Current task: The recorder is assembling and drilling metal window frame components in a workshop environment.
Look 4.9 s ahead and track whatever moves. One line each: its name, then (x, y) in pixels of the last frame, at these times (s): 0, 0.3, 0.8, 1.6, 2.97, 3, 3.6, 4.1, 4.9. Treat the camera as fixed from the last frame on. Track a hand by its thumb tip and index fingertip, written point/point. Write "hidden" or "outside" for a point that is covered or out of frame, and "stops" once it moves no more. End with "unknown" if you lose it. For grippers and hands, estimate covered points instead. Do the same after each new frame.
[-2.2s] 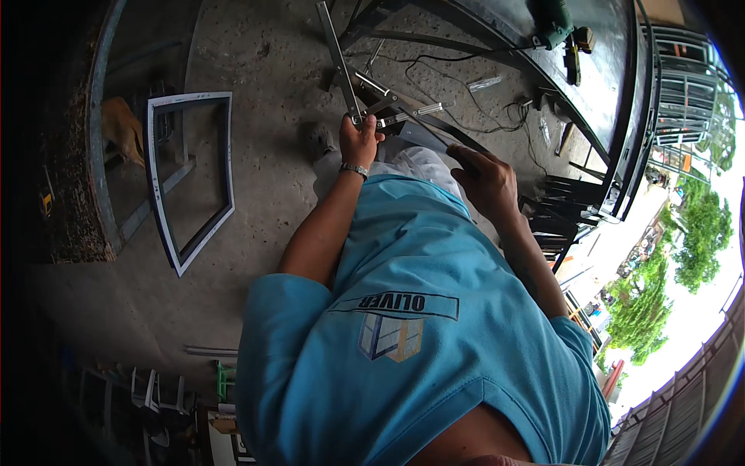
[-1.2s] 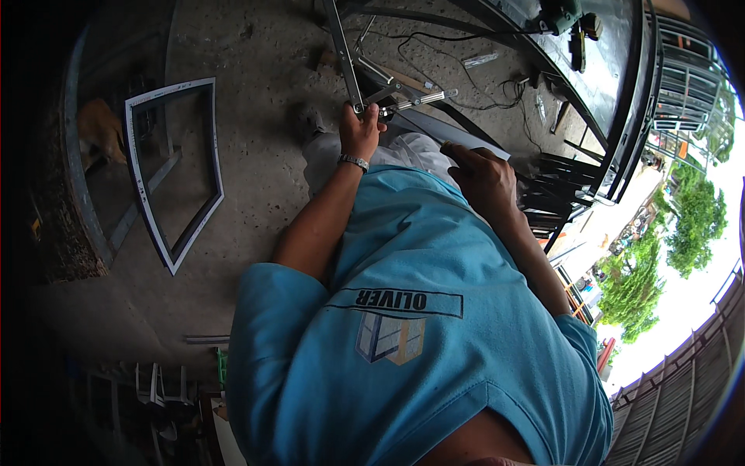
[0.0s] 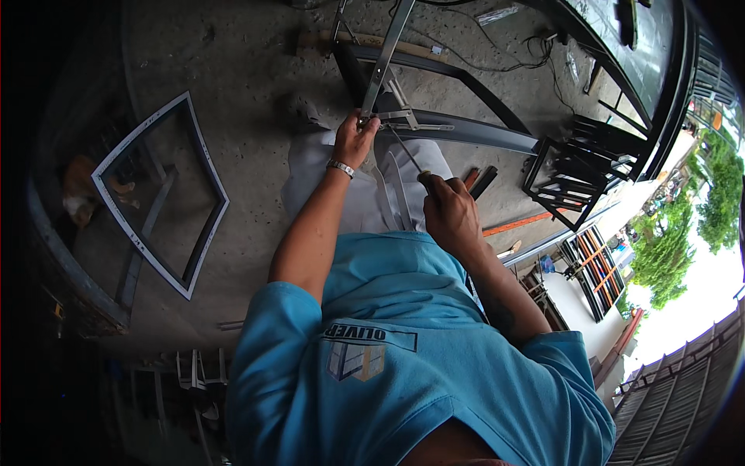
screwdriver with black and yellow handle: (423, 176) (418, 181) (417, 181) (417, 178) (426, 172) (427, 172) (440, 158) (447, 148) (451, 148)
dark metal window frame with silver hinge arms: (433, 103) (432, 102) (431, 102) (424, 99) (413, 95) (413, 94) (402, 88) (391, 84) (389, 87)
left hand: (378, 119)/(371, 119) (374, 122)/(370, 123) (374, 124)/(370, 123) (379, 119)/(370, 119) (383, 113)/(371, 102) (383, 113)/(370, 100) (394, 102)/(384, 101) (395, 93)/(387, 91) (395, 95)/(387, 91)
right hand: (435, 198)/(428, 177) (428, 204)/(425, 182) (426, 206)/(423, 182) (426, 200)/(422, 179) (442, 184)/(438, 170) (443, 187)/(441, 170) (456, 163)/(445, 160) (469, 150)/(457, 148) (475, 153)/(464, 148)

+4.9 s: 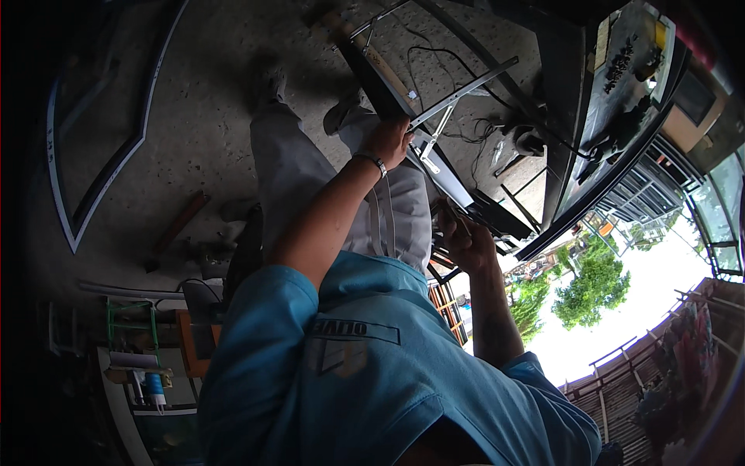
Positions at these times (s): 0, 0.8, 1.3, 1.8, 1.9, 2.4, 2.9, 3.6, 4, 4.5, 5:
screwdriver with black and yellow handle: (445, 205) (448, 208) (446, 207) (446, 208) (445, 204) (444, 205) (437, 199) (452, 190) (448, 199) (587, 228) (614, 178)
dark metal window frame with silver hinge arms: (411, 126) (413, 126) (414, 126) (415, 125) (413, 125) (416, 127) (418, 132) (417, 127) (419, 127) (440, 155) (427, 151)
left hand: (412, 135)/(407, 128) (414, 137)/(408, 130) (413, 137)/(407, 130) (416, 136)/(410, 129) (417, 137)/(410, 130) (413, 137)/(408, 128) (412, 136)/(404, 129) (414, 135)/(407, 127) (412, 135)/(403, 129) (402, 135)/(390, 119) (415, 138)/(388, 128)
right hand: (464, 218)/(454, 210) (464, 224)/(461, 210) (461, 221)/(464, 207) (462, 213)/(447, 208) (463, 216)/(454, 207) (456, 212)/(453, 203) (452, 210)/(443, 205) (465, 198)/(460, 199) (463, 204)/(454, 201) (573, 234)/(576, 222) (607, 149)/(615, 147)

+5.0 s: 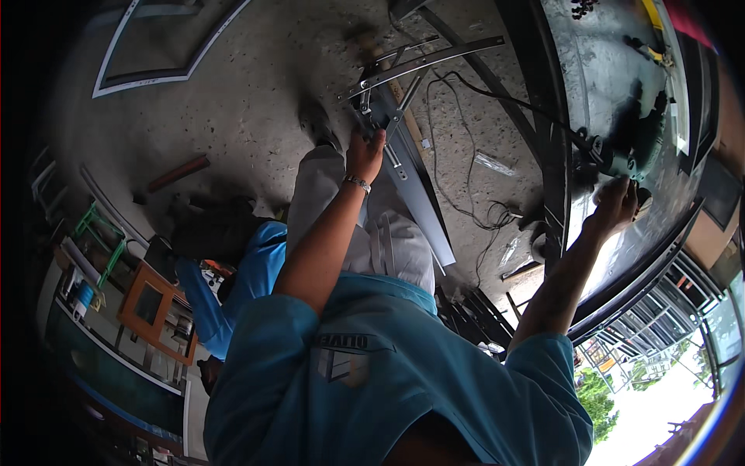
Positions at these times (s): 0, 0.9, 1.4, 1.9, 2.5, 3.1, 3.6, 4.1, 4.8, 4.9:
green corded electric drill: (644, 137) (666, 163) (530, 221) (452, 230) (444, 228) (444, 229) (443, 228) (436, 229) (417, 225) (418, 226)
dark metal window frame with silver hinge arms: (399, 157) (409, 154) (410, 153) (410, 155) (404, 153) (402, 151) (402, 152) (403, 151) (410, 145) (412, 145)
left hand: (385, 133)/(366, 122) (400, 142)/(389, 137) (402, 143)/(393, 147) (401, 143)/(393, 146) (405, 152)/(389, 131) (407, 153)/(395, 140) stops
right hand: (623, 176)/(634, 181) (666, 189)/(659, 157) (523, 272)/(545, 221) (462, 264)/(474, 220) (456, 260)/(465, 218) (452, 264)/(464, 223) (454, 263)/(464, 221) (452, 264)/(458, 220) (433, 258)/(435, 215) (430, 257)/(434, 215)

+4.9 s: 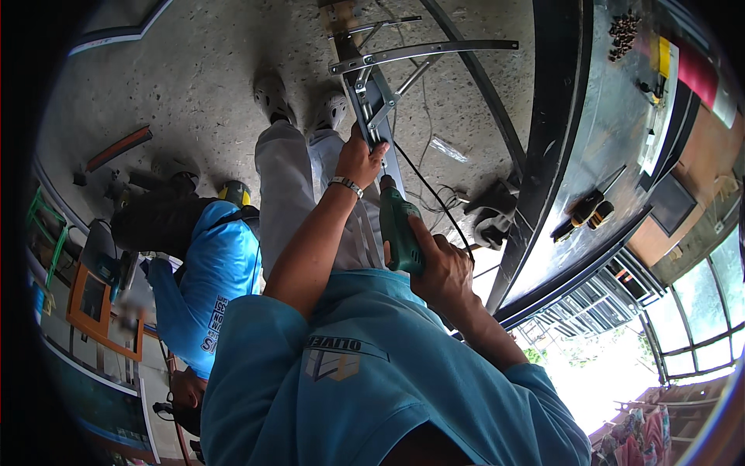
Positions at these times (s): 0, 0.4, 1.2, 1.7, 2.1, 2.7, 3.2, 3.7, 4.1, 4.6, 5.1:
screwdriver with black and yellow handle: (591, 200) (591, 200) (591, 200) (591, 200) (591, 200) (593, 188) (617, 254) (408, 254) (405, 248) (407, 233) (408, 229)
green corded electric drill: (400, 228) (401, 227) (397, 232) (562, 242) (614, 171) stops
dark metal window frame with silver hinge arms: (376, 128) (374, 123) (370, 126) (379, 145) (370, 148) stops
small dark screw: hidden hidden hidden hidden hidden hidden (432, 164) (366, 189) (379, 182) (383, 173) (385, 172)
left hand: (385, 141)/(368, 125) (385, 144)/(368, 126) (382, 143)/(365, 123) (376, 139)/(350, 109) (390, 61)/(378, 20) (608, 55)/(602, 45) (426, 166)/(431, 156) (357, 180)/(362, 178) (381, 182)/(385, 184) (385, 177)/(388, 177) (384, 177)/(391, 179)
right hand: (410, 259)/(416, 216) (425, 261)/(416, 216) (417, 260)/(412, 216) (544, 276)/(564, 235) (605, 188)/(597, 169) (581, 209)/(585, 212) (606, 280)/(609, 252) (417, 279)/(419, 256) (407, 272)/(410, 251) (406, 257)/(414, 234) (410, 255)/(414, 230)

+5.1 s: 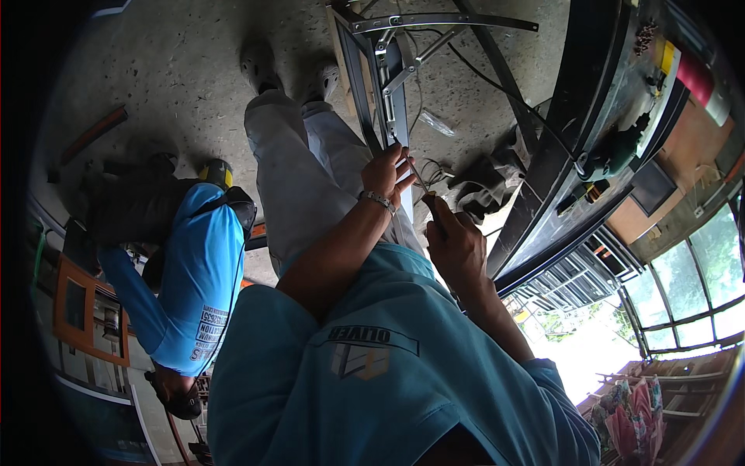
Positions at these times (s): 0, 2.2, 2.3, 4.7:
left hand: (396, 146)/(401, 148) (421, 145)/(433, 154) (421, 145)/(432, 154) (420, 146)/(419, 154)
right hand: (435, 225)/(439, 199) (452, 208)/(449, 199) stops

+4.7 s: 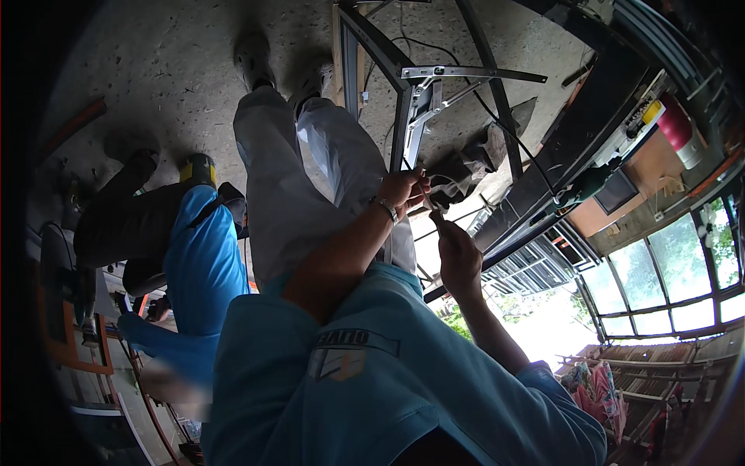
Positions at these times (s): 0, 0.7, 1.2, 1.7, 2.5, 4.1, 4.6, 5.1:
screwdriver with black and yellow handle: (435, 216) (439, 215) (437, 215) (430, 220) hidden (449, 223) (541, 239) hidden
dark metal window frame with silver hinge arms: (382, 103) (382, 103) (382, 103) (382, 103) (382, 103) (382, 103) (381, 143) (377, 149)
left hand: (423, 169)/(422, 176) (422, 167)/(423, 175) (421, 166)/(423, 178) (418, 166)/(424, 172) (408, 129)/(407, 140) (405, 129)/(385, 142) (386, 120)/(346, 104) (380, 116)/(359, 105)
right hand: (453, 235)/(447, 224) (458, 238)/(445, 233) (454, 234)/(448, 223) (450, 202)/(440, 195) (425, 181)/(420, 171) (472, 211)/(468, 203) (551, 251)/(553, 240) (570, 197)/(572, 199)

